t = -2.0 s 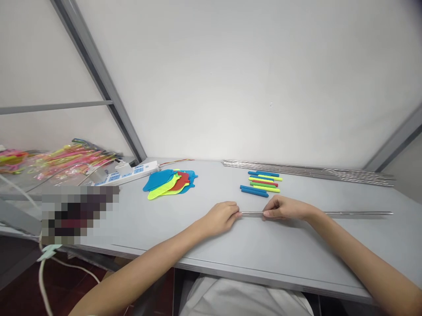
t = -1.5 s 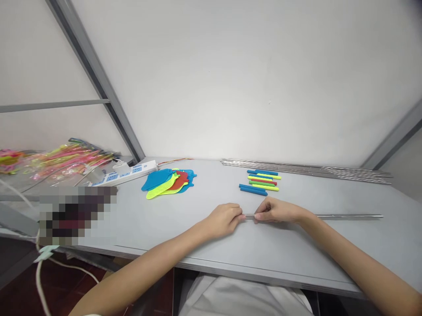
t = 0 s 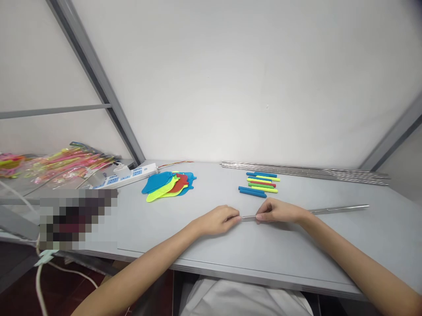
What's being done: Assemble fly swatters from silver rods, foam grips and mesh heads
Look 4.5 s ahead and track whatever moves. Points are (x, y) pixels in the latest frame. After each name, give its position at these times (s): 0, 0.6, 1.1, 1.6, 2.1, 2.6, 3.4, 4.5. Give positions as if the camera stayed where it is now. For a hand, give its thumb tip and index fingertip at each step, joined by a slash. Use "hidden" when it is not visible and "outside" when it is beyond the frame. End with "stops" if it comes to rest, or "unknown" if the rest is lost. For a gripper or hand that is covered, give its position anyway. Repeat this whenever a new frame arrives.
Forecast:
silver metal rod: (295, 213) (296, 215) (296, 210) (284, 201) (267, 194) (251, 210) (253, 227) (255, 228)
left hand: (241, 219)/(232, 226) (241, 217)/(234, 225) (238, 205)/(239, 211) (229, 190)/(230, 195) (204, 175)/(207, 179) (192, 179)/(194, 180) (190, 183)/(189, 192) (199, 188)/(196, 197)
right hand: (260, 218)/(263, 227) (259, 217)/(260, 226) (271, 201)/(277, 213) (280, 194)/(283, 207) (281, 199)/(280, 209) (258, 212)/(265, 224) (249, 221)/(257, 233) (249, 220)/(256, 234)

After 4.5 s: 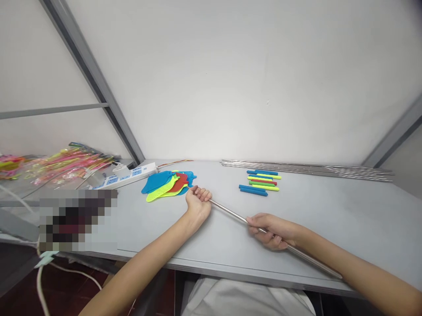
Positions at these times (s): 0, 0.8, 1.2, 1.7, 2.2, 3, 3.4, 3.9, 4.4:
silver metal rod: (256, 226) (261, 195) (264, 193) (280, 174) (283, 182) (292, 191) (291, 188) (281, 192) (280, 192)
left hand: (199, 187)/(196, 196) (196, 182)/(192, 191) (204, 178)/(201, 189) (231, 163)/(233, 172) (231, 166)/(232, 177) (233, 181)/(236, 190) (237, 184)/(237, 192) (239, 184)/(239, 190) (240, 183)/(240, 190)
right hand: (250, 218)/(257, 233) (262, 202)/(253, 189) (275, 181)/(271, 185) (304, 167)/(306, 176) (307, 176)/(307, 186) (306, 178)/(303, 192) (307, 175)/(308, 188) (298, 184)/(303, 192) (298, 185)/(303, 193)

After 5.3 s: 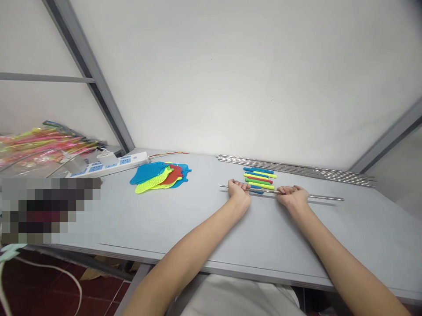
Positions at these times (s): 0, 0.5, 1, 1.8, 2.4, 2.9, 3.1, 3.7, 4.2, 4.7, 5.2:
silver metal rod: (278, 192) (275, 192) (275, 193) (273, 195) (283, 195) (285, 196) (285, 196) (289, 196) (288, 190) (279, 191) (276, 192)
left hand: (235, 179)/(235, 186) (233, 178)/(233, 185) (232, 176)/(233, 185) (233, 177)/(234, 187) (233, 182)/(233, 191) (233, 183)/(234, 192) (233, 183)/(234, 192) (234, 183)/(235, 192) (238, 173)/(238, 179) (231, 171)/(230, 177) (230, 172)/(229, 181)

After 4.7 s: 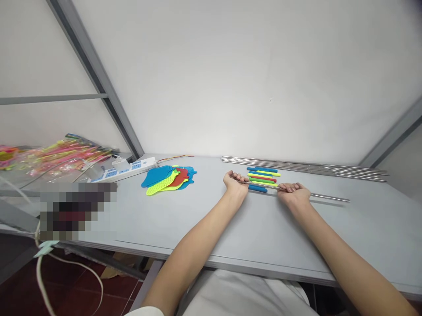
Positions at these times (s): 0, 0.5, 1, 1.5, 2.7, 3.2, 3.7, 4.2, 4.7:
silver metal rod: (282, 189) (279, 190) (279, 190) (286, 191) (279, 195) (279, 197) (282, 193) (289, 189) (284, 186)
left hand: (234, 171)/(234, 177) (233, 172)/(232, 180) (235, 172)/(234, 181) (241, 178)/(239, 186) (242, 181)/(242, 191) (244, 183)/(244, 193) (245, 179)/(245, 189) (242, 176)/(243, 182) (233, 170)/(233, 176)
right hand: (294, 184)/(298, 189) (290, 184)/(295, 190) (289, 185)/(295, 190) (297, 184)/(302, 188) (292, 188)/(296, 197) (289, 189)/(295, 197) (291, 185)/(297, 193) (293, 182)/(299, 187) (298, 181)/(302, 182)

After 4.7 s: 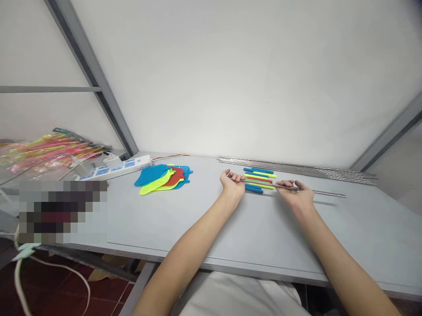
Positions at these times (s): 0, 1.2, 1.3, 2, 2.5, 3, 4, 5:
silver metal rod: (280, 187) (280, 188) (281, 188) (277, 190) (278, 193) (278, 193) (284, 195) (283, 191)
left hand: (230, 170)/(230, 176) (225, 171)/(228, 177) (226, 172)/(229, 178) (219, 171)/(224, 179) (221, 172)/(225, 180) (223, 173)/(226, 180) (227, 175)/(230, 183) (235, 172)/(238, 180)
right hand: (294, 183)/(298, 184) (297, 184)/(302, 187) (297, 184)/(303, 187) (292, 186)/(296, 190) (292, 188)/(296, 193) (293, 189)/(296, 193) (293, 187)/(295, 194) (294, 186)/(300, 188)

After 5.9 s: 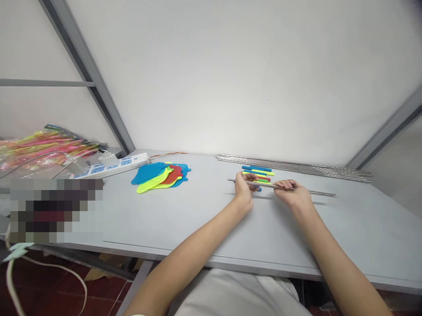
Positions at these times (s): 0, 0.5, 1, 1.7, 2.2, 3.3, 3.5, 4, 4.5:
silver metal rod: (278, 187) (281, 187) (290, 185) (301, 188) (308, 187) (314, 175) (315, 176) (314, 177) (319, 175)
left hand: (243, 173)/(255, 176) (248, 175)/(259, 180) (254, 170)/(253, 173) (269, 187)/(267, 183) (271, 185)/(263, 190) (281, 185)/(265, 198) (280, 183)/(267, 193) (278, 184)/(268, 184) (282, 187)/(270, 198)
right hand: (288, 183)/(294, 186) (291, 182)/(297, 185) (301, 181)/(307, 186) (306, 182)/(311, 185) (305, 180)/(311, 183) (316, 161)/(313, 175) (315, 161)/(313, 176) (313, 163)/(311, 176) (317, 161)/(315, 174)

